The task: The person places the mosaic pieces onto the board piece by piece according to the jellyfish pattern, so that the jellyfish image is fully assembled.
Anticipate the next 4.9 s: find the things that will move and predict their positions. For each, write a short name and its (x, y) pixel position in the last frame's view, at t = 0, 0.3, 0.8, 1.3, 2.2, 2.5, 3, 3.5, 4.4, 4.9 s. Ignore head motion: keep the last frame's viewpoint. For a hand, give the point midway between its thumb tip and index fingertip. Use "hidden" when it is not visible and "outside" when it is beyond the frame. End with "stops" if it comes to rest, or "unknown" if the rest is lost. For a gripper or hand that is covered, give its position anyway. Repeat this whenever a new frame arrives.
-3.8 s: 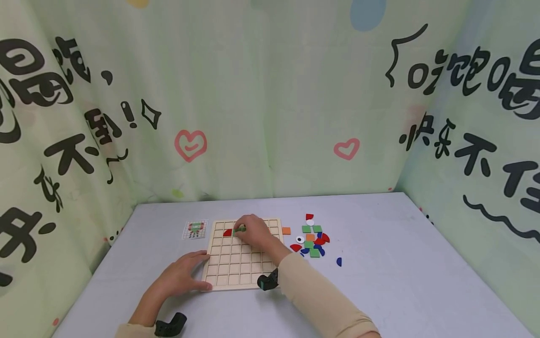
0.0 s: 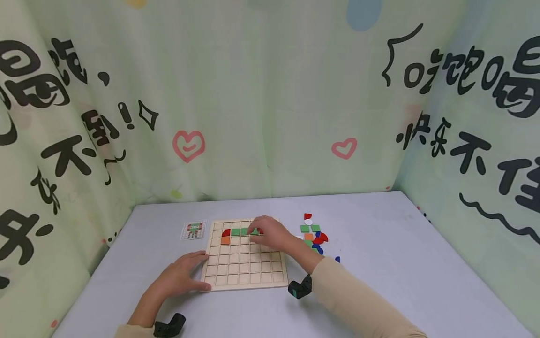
white round eye piece: (298, 239) (298, 239) (298, 239) (298, 239) (276, 235) (252, 234) (236, 239) stops
right hand: (257, 235) (281, 233) (311, 234) (309, 236) (279, 235) (258, 234) (244, 239) (243, 239) (283, 226) (314, 220)

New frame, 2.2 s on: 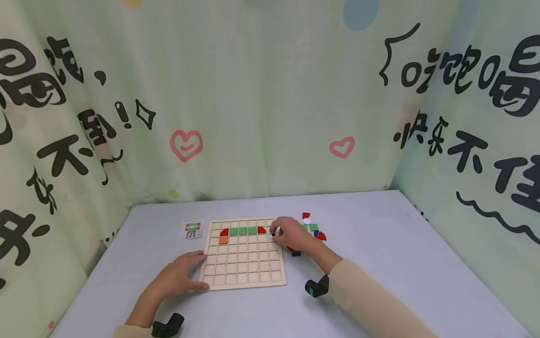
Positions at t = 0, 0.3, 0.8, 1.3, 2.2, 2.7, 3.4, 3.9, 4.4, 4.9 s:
white round eye piece: (274, 234) (251, 234) (234, 239) stops
white round eye piece: (306, 221) (306, 221) (306, 221) (306, 221) (306, 221) (306, 221) (305, 221) (294, 221) (269, 229) (259, 240)
right hand: (277, 234) (256, 233) (242, 239) (241, 238) (281, 226) (312, 219) (309, 220) (298, 220) (273, 229) (263, 239)

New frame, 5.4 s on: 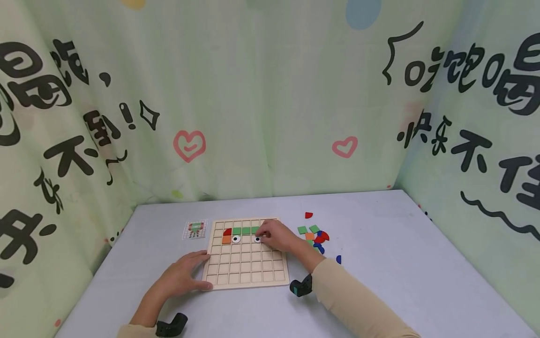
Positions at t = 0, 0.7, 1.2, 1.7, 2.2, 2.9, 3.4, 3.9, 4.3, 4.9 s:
orange square tile: (310, 236) (310, 236) (310, 236) (310, 236) (310, 237) (286, 238) (267, 240) stops
right hand: (265, 236) (264, 237) (278, 231) (311, 227) (314, 236) (290, 237) (275, 238) (273, 237) (275, 235) (302, 229)

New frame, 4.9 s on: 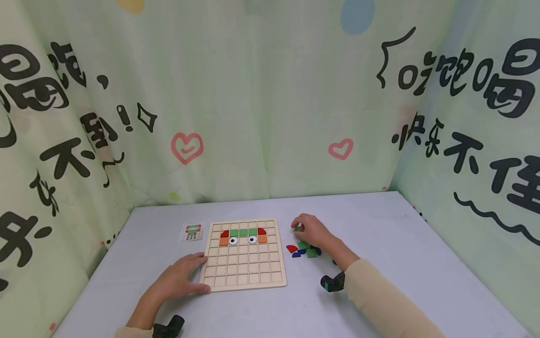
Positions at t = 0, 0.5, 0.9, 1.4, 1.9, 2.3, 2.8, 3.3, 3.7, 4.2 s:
red quarter-circle tile: (291, 248) (291, 248) (290, 246) (263, 243) (251, 253) (252, 250) (246, 248) (227, 249) (226, 253) (223, 251)
right hand: (299, 230) (294, 243) (294, 246) (267, 243) (257, 252) (258, 250) (251, 247) (234, 251) stops

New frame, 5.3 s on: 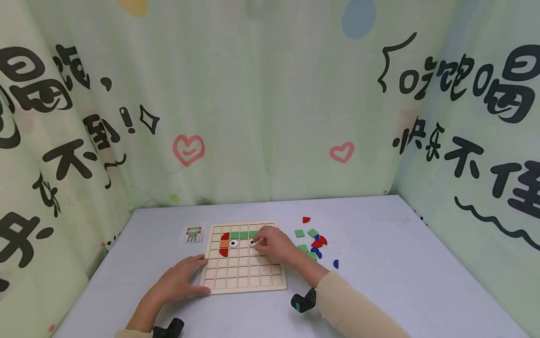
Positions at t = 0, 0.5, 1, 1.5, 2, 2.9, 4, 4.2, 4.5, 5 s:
green square tile: (303, 248) (303, 249) (303, 250) (281, 248) (243, 252) (233, 252) stops
green square tile: (312, 255) (312, 255) (312, 255) (312, 255) (312, 255) (312, 255) (315, 259) (315, 259) (300, 254) (250, 252)
right hand: (261, 243) (300, 244) (309, 249) (287, 246) (251, 251) (244, 251) (318, 259) (320, 258) (306, 253) (258, 250)

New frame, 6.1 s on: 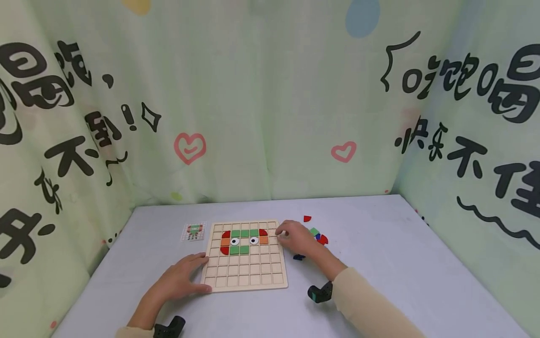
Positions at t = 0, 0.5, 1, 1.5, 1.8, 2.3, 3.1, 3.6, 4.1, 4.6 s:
green square tile: hidden (301, 231) (276, 239) (256, 248) stops
red quarter-circle tile: (319, 243) (319, 243) (319, 243) (319, 243) (319, 243) (319, 243) (320, 243) (320, 243) (311, 244) (280, 245)
right hand: (283, 235) (304, 231) (280, 241) (261, 248) (260, 249) (264, 248) (318, 244) (323, 243) (313, 245) (284, 246)

